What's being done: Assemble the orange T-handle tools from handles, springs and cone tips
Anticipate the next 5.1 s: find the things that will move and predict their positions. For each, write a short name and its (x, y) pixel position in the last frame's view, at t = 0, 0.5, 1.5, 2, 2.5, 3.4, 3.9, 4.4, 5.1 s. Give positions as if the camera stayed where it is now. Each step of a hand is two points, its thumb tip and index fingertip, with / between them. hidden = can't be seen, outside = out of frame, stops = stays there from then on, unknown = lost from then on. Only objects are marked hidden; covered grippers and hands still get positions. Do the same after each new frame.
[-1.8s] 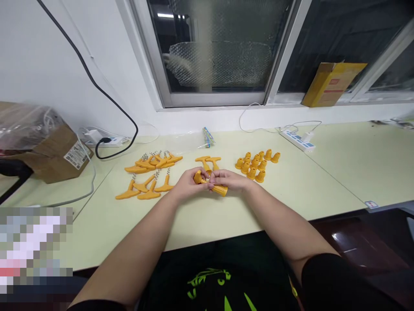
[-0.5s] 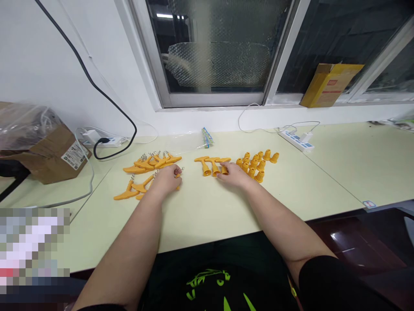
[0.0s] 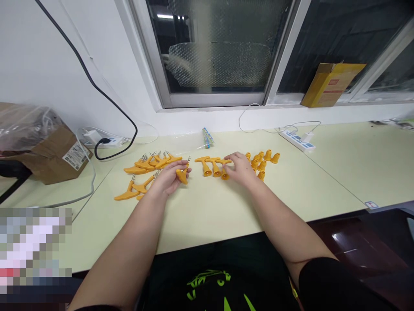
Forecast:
orange T-handle with metal spiral: (182, 175) (183, 174) (189, 173) (193, 172) (194, 174) (193, 173) (196, 173) (193, 164) (197, 162)
orange cone tip: (239, 164) (239, 164) (224, 165) (215, 172) (216, 177) (212, 180) (210, 185) (197, 179) (198, 171)
left hand: (188, 167)/(186, 163) (190, 167)/(189, 160) (201, 171)/(195, 161) (206, 173)/(199, 164) (211, 179)/(202, 167) (208, 175)/(199, 168) (206, 176)/(198, 165) (198, 170)/(188, 161) (204, 175)/(202, 164)
right hand: (225, 165)/(224, 160) (241, 162)/(239, 161) (223, 170)/(221, 163) (213, 176)/(212, 171) (210, 169)/(213, 173) (209, 185)/(208, 176) (209, 183)/(210, 180) (209, 177)/(205, 172) (209, 178)/(203, 171)

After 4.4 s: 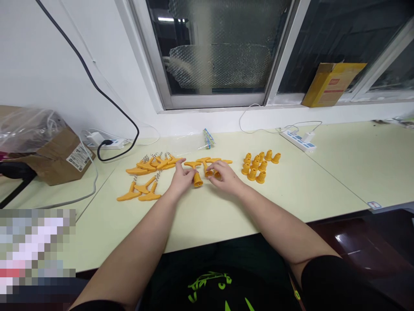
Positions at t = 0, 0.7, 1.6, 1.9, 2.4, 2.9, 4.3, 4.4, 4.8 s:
orange T-handle with metal spiral: (150, 196) (150, 196) (150, 196) (155, 194) (154, 196) (194, 162) (199, 171) (200, 171) (195, 169)
orange cone tip: (246, 169) (246, 169) (246, 169) (246, 169) (247, 166) (231, 162) (218, 172) (220, 173) (216, 171)
left hand: (199, 170)/(189, 162) (205, 175)/(203, 165) (183, 169)/(180, 163) (157, 201)/(160, 189) (157, 201)/(162, 196) (190, 159)/(191, 156) (216, 175)/(201, 170) (216, 175)/(201, 170) (211, 169)/(195, 167)
right hand: (209, 178)/(206, 172) (210, 179)/(204, 172) (224, 175)/(215, 168) (244, 163)/(241, 160) (247, 168)/(247, 165) (229, 166)/(228, 159) (216, 165)/(220, 170) stops

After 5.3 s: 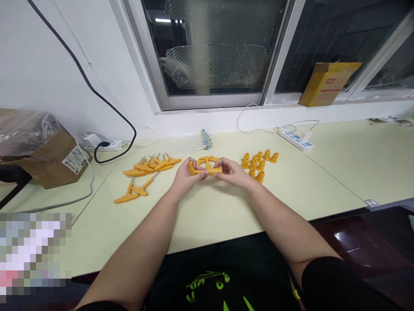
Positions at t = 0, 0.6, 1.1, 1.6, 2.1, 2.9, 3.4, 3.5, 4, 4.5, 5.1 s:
orange T-handle with metal spiral: (193, 169) (195, 158) (186, 168) stops
orange cone tip: (215, 170) (209, 173) (184, 182) stops
orange T-handle with metal spiral: (140, 190) (140, 190) (140, 190) (140, 190) (140, 187) (187, 170) (193, 177) (192, 177) (192, 176) (193, 175) (195, 174)
orange cone tip: (251, 174) (251, 174) (251, 174) (251, 174) (251, 174) (235, 163) (228, 161) (226, 161) (222, 167) (217, 170) (219, 170)
left hand: (210, 172)/(194, 168) (203, 164)/(193, 157) (187, 172)/(181, 164) (184, 171)/(183, 165) (159, 180)/(157, 173) (190, 165)/(192, 158) (200, 175)/(201, 170) (200, 174)/(202, 169) (203, 175)/(203, 172) (208, 170)/(204, 173) (211, 175)/(207, 172)
right hand: (214, 176)/(215, 168) (210, 174)/(214, 174) (240, 156)/(240, 157) (248, 170)/(252, 167) (252, 171)/(254, 166) (235, 166)/(232, 161) (225, 164)/(225, 159) (224, 165)/(224, 159) (220, 173)/(219, 165) (215, 175)/(215, 169) (214, 172)/(213, 170)

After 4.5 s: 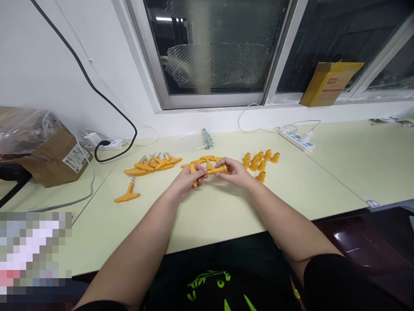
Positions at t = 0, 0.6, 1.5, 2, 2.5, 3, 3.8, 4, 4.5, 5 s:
orange T-handle with metal spiral: (195, 175) (196, 173) (194, 171) (194, 169) (200, 175) (212, 182) stops
orange cone tip: (219, 170) (220, 170) (216, 175) (214, 174) (213, 190) (217, 200) stops
orange T-handle with metal spiral: hidden hidden hidden hidden hidden hidden hidden hidden (155, 161) (166, 169)
left hand: (209, 170)/(204, 173) (212, 175)/(208, 172) (211, 172)/(202, 172) (210, 173)/(197, 170) (210, 173)/(205, 178) (178, 163)/(179, 161) (173, 166)/(171, 161) (170, 165)/(170, 164) (161, 158)/(163, 158) unknown
right hand: (216, 175)/(216, 168) (215, 172)/(214, 170) (215, 171)/(216, 172) (212, 179)/(215, 172) (212, 193)/(211, 184) (214, 197)/(213, 194) (224, 172)/(223, 169) (242, 158)/(242, 156) (249, 163)/(247, 161) (247, 163)/(247, 160)

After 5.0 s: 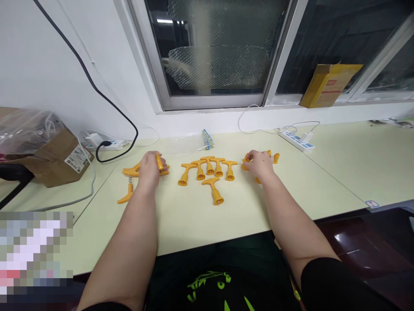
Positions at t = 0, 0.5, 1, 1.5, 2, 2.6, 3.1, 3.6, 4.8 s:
orange T-handle with metal spiral: (167, 169) (177, 178) (179, 165) (187, 158) (195, 161) (194, 165) (196, 170) (194, 168) (205, 176)
orange cone tip: (249, 157) (242, 158) (236, 159) (224, 165) (218, 166) (218, 168) (219, 173) (217, 168) (223, 189)
right hand: (247, 164)/(247, 161) (241, 159)/(241, 156) (236, 157)/(234, 153) (221, 168)/(221, 163) (217, 172)/(218, 164) (216, 172)/(217, 166) (216, 166)/(218, 173) (215, 172)/(216, 166) (215, 178)/(217, 180)

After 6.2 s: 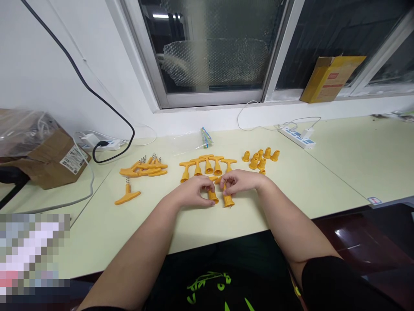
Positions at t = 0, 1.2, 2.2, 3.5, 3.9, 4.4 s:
orange T-handle with metal spiral: (153, 166) (153, 165) (150, 154) (193, 168) (192, 171) (189, 167)
orange cone tip: (254, 163) (254, 162) (236, 154) (218, 168) (218, 176) (214, 170)
left hand: (214, 204)/(213, 196) (163, 168)/(160, 164) (151, 152)/(150, 151) (205, 169)/(198, 167) (211, 177)/(197, 172) (207, 170)/(194, 168)
right hand: (226, 196)/(222, 191) (253, 157)/(255, 155) (239, 153)/(239, 151) (214, 172)/(214, 166) (212, 170)/(214, 177) (211, 171)/(213, 170)

